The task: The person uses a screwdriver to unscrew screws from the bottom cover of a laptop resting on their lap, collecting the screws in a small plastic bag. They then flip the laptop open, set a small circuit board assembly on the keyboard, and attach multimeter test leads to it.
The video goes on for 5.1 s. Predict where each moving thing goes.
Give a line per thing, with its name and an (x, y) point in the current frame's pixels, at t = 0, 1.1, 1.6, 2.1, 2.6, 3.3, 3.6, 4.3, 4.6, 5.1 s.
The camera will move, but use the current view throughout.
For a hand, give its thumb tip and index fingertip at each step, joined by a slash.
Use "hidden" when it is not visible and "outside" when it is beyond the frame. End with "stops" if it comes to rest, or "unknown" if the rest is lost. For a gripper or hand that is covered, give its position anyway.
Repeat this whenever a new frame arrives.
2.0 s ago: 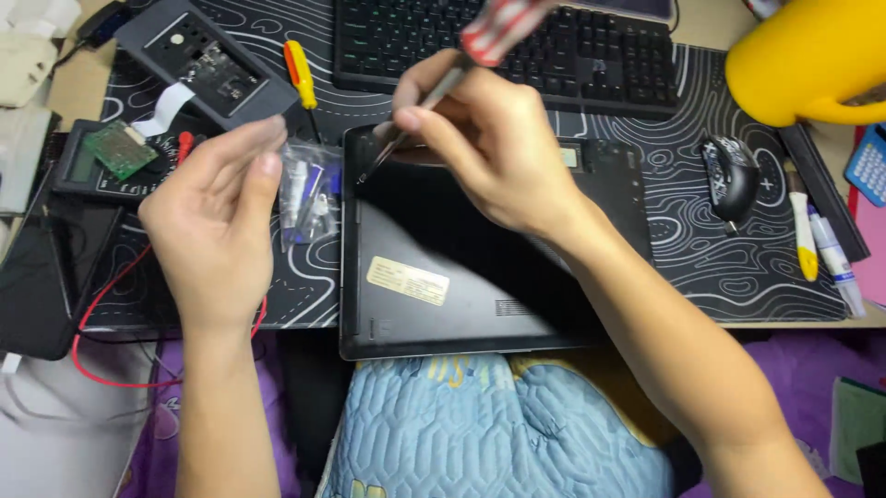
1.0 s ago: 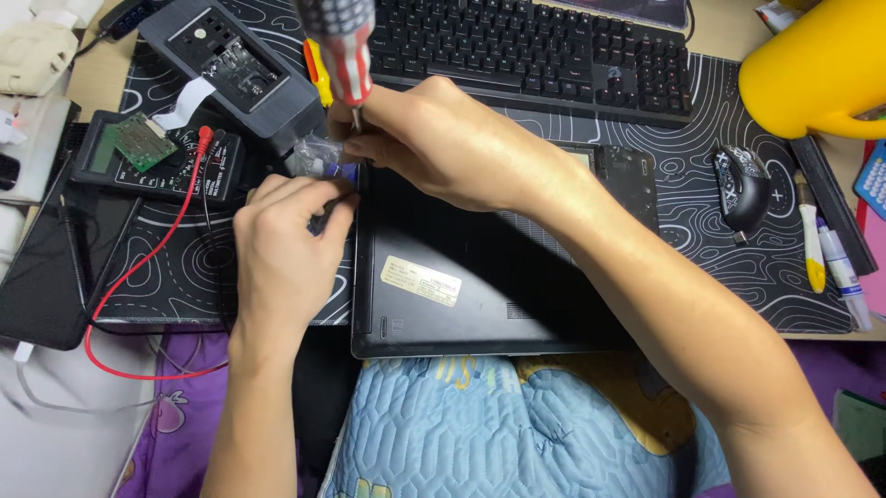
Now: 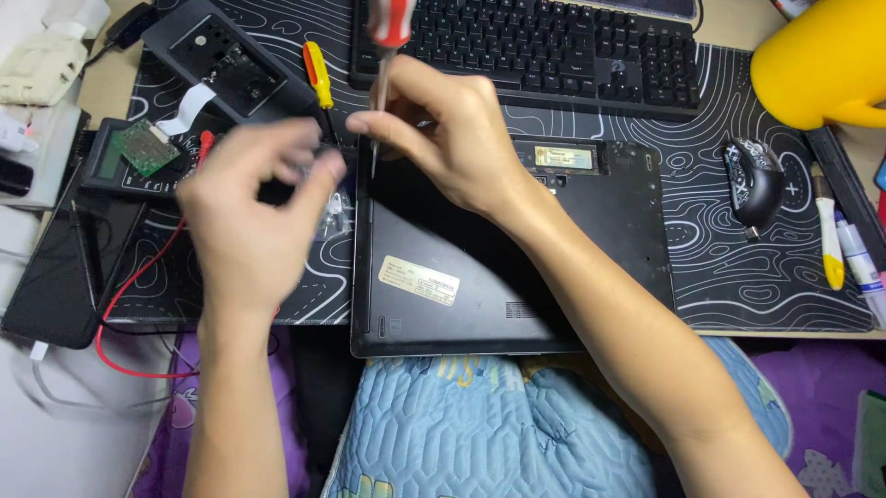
screwdriver with stars-and-stripes handle: (389, 41) (436, 52) (415, 54) (380, 76) (339, 84) (331, 71) (326, 81) (416, 61) (366, 88) (365, 95)
left hand: (332, 154)/(319, 132) (382, 206)/(375, 178) (379, 201)/(369, 180) (378, 205)/(363, 191) (366, 102)/(352, 96) (345, 118)/(363, 84) (351, 118)/(362, 101) (401, 124)/(372, 106) (368, 123)/(380, 109) (388, 113)/(360, 146)
right hand: (350, 123)/(391, 124) (383, 127)/(410, 133) (370, 131)/(388, 132) (354, 144)/(375, 140) (339, 158)/(338, 114) (357, 169)/(345, 151) (352, 170)/(342, 140) (361, 163)/(365, 143) (359, 170)/(348, 156) (362, 172)/(362, 169)

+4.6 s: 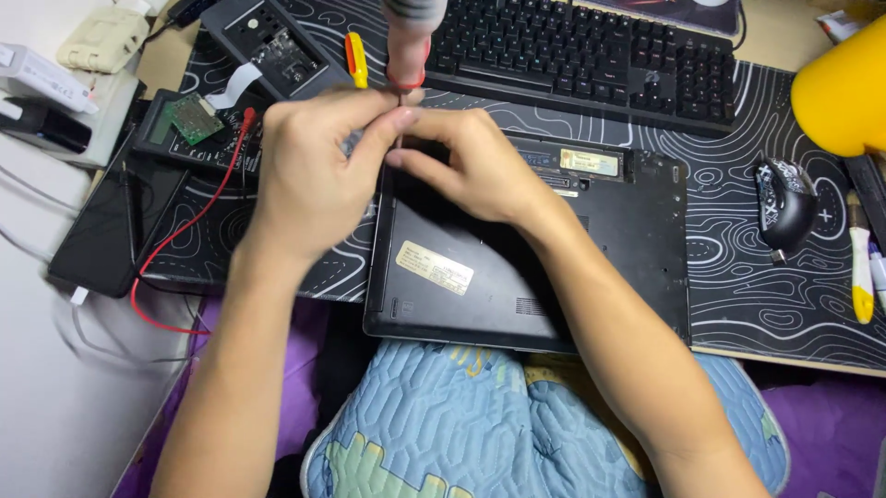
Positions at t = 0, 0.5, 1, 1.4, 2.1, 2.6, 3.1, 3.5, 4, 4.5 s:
screwdriver with stars-and-stripes handle: (404, 79) (403, 86) (379, 73) (581, 182) (850, 317) (865, 359) outside outside outside outside
left hand: (403, 111)/(416, 99) (423, 103)/(394, 133) (406, 105)/(409, 98) (553, 199)/(555, 180) (713, 195)/(720, 191) (709, 183)/(702, 193) (699, 285)/(701, 263) (698, 287)/(699, 279) (696, 275)/(694, 270) (693, 269)/(696, 262)
right hand: (390, 157)/(381, 143) (393, 159)/(393, 157) (387, 165)/(381, 149) (841, 255)/(836, 240) outside outside/(865, 339) outside outside outside outside

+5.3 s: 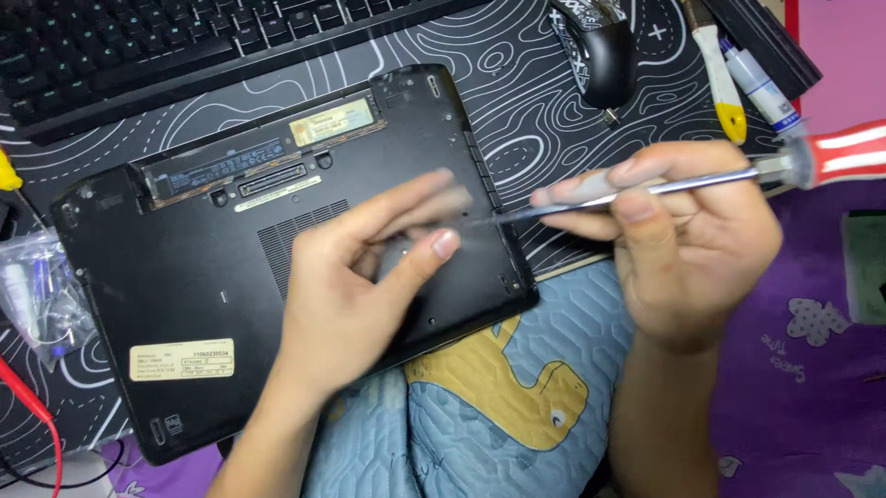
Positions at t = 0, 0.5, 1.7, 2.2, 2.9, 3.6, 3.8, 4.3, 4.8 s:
screwdriver with stars-and-stripes handle: (803, 162) (714, 101) (599, 142) (546, 122) (558, 115) (551, 127) (529, 118) (513, 131) (480, 122)
tiny laptop screw: (468, 224) (486, 217) (469, 221) hidden hidden hidden hidden hidden hidden
left hand: (454, 245)/(446, 172) (540, 304)/(542, 268) (521, 305)/(527, 254) (519, 213)/(469, 134) (539, 185)/(514, 166) (520, 186)/(503, 204) (511, 180)/(520, 169) (518, 185)/(505, 171) (503, 183)/(483, 182)
right hand: (625, 185)/(625, 171) (587, 151)/(579, 154) (522, 196)/(525, 193) (472, 202)/(513, 183) (488, 190)/(505, 175) (502, 213)/(502, 178) (500, 240)/(501, 200) (527, 229)/(523, 195) (522, 230)/(506, 212)

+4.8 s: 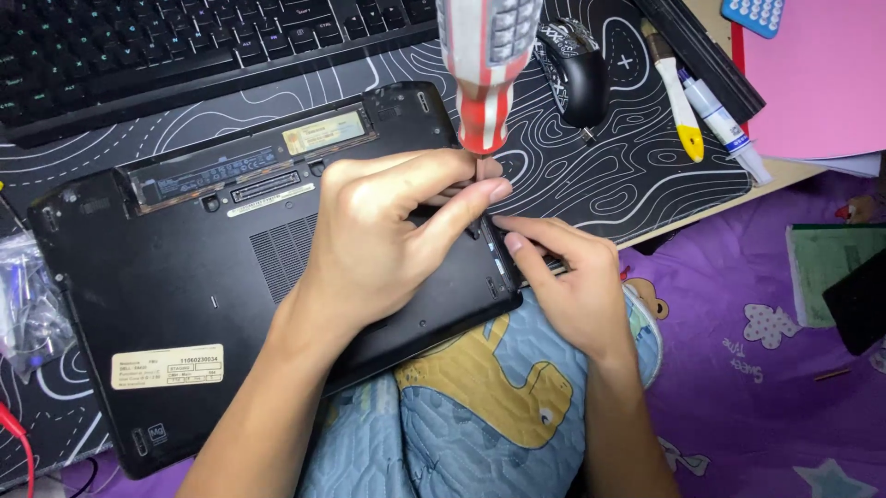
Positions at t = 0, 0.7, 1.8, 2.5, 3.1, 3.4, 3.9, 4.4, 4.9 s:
screwdriver with stars-and-stripes handle: (482, 136) (400, 44) (416, 103) (514, 166) (549, 148) (550, 151) (542, 115) (565, 136) (584, 131)
left hand: (502, 190)/(483, 189) (441, 113)/(439, 131) (454, 154)/(462, 168) (495, 202)/(500, 190) (511, 228)/(506, 199) (495, 214)/(512, 205) (499, 206)/(483, 216) (481, 315)/(478, 213) (491, 314)/(517, 273)
right hand: (511, 238)/(496, 221) (434, 338)/(493, 228) (437, 341)/(496, 229) (498, 290)/(526, 214) (487, 177)/(515, 167) (499, 179)/(495, 153) (511, 170)/(510, 140) (513, 186)/(515, 157) (526, 188)/(525, 161)

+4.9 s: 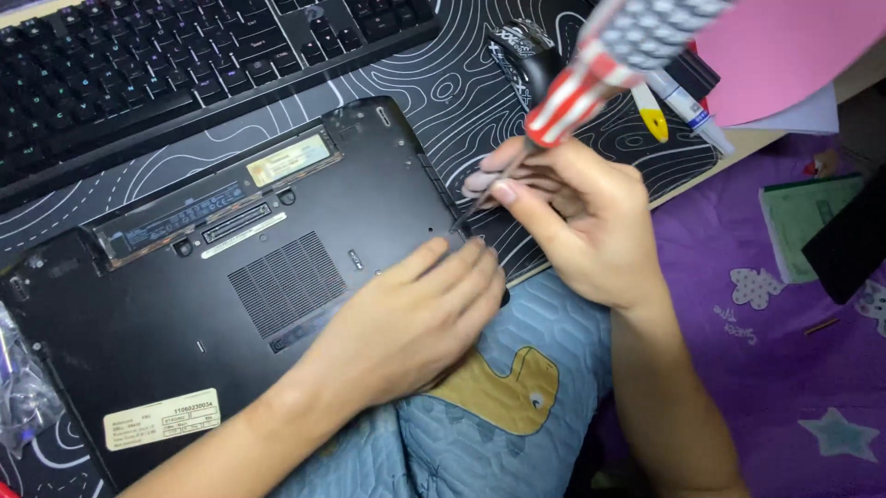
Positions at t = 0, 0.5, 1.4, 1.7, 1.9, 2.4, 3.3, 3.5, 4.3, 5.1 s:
screwdriver with stars-and-stripes handle: (544, 130) (506, 116) (520, 145) (522, 148) (502, 170) (498, 130) (553, 150) (564, 158) (616, 132) (578, 128)
left hand: (479, 320)/(500, 275) (485, 327)/(483, 256) (486, 298)/(498, 266) (491, 301)/(502, 265) (490, 298)/(505, 269) (488, 302)/(499, 263) (489, 298)/(499, 263) (484, 296)/(497, 259) (489, 303)/(509, 257) (522, 282)/(521, 257)
right hand: (496, 192)/(491, 166) (474, 184)/(471, 163) (477, 195)/(478, 173) (490, 197)/(471, 173) (474, 211)/(467, 197) (468, 199)/(462, 167) (474, 198)/(462, 163) (447, 207)/(480, 212) (501, 184)/(495, 177) (487, 182)/(478, 191)

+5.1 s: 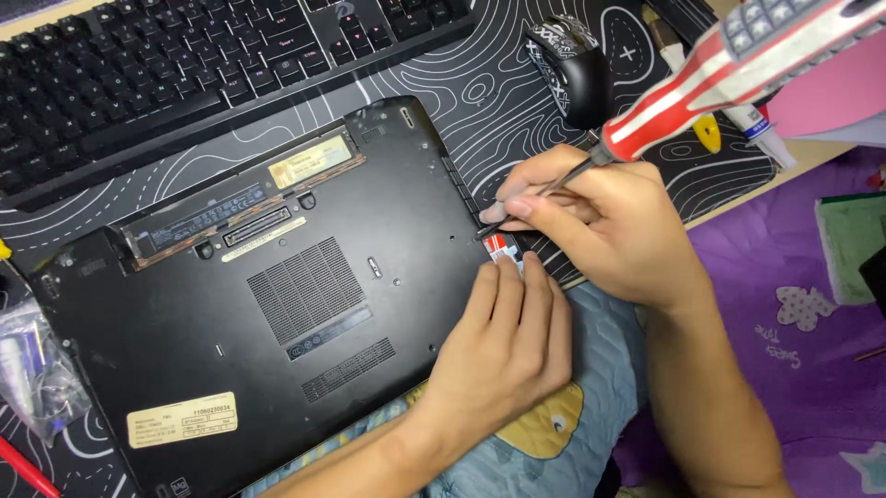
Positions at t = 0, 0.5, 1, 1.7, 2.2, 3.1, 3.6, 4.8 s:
screwdriver with stars-and-stripes handle: (619, 142) (708, 110) (777, 99) (609, 114) (609, 114) (609, 114) (611, 112) (754, 170)
left hand: (547, 306)/(547, 277) (528, 313)/(506, 334) (488, 166)/(470, 184) (265, 280)/(232, 234) (194, 402)/(132, 365) (201, 403)/(65, 365) (222, 381)/(169, 346) (436, 103)/(458, 101)
right hand: (514, 198)/(505, 206) (562, 175)/(557, 167) (655, 123)/(649, 125) (525, 255)/(522, 237) (516, 247)/(515, 242) (468, 304)/(503, 238) (578, 174)/(620, 196) (640, 205)/(638, 203)

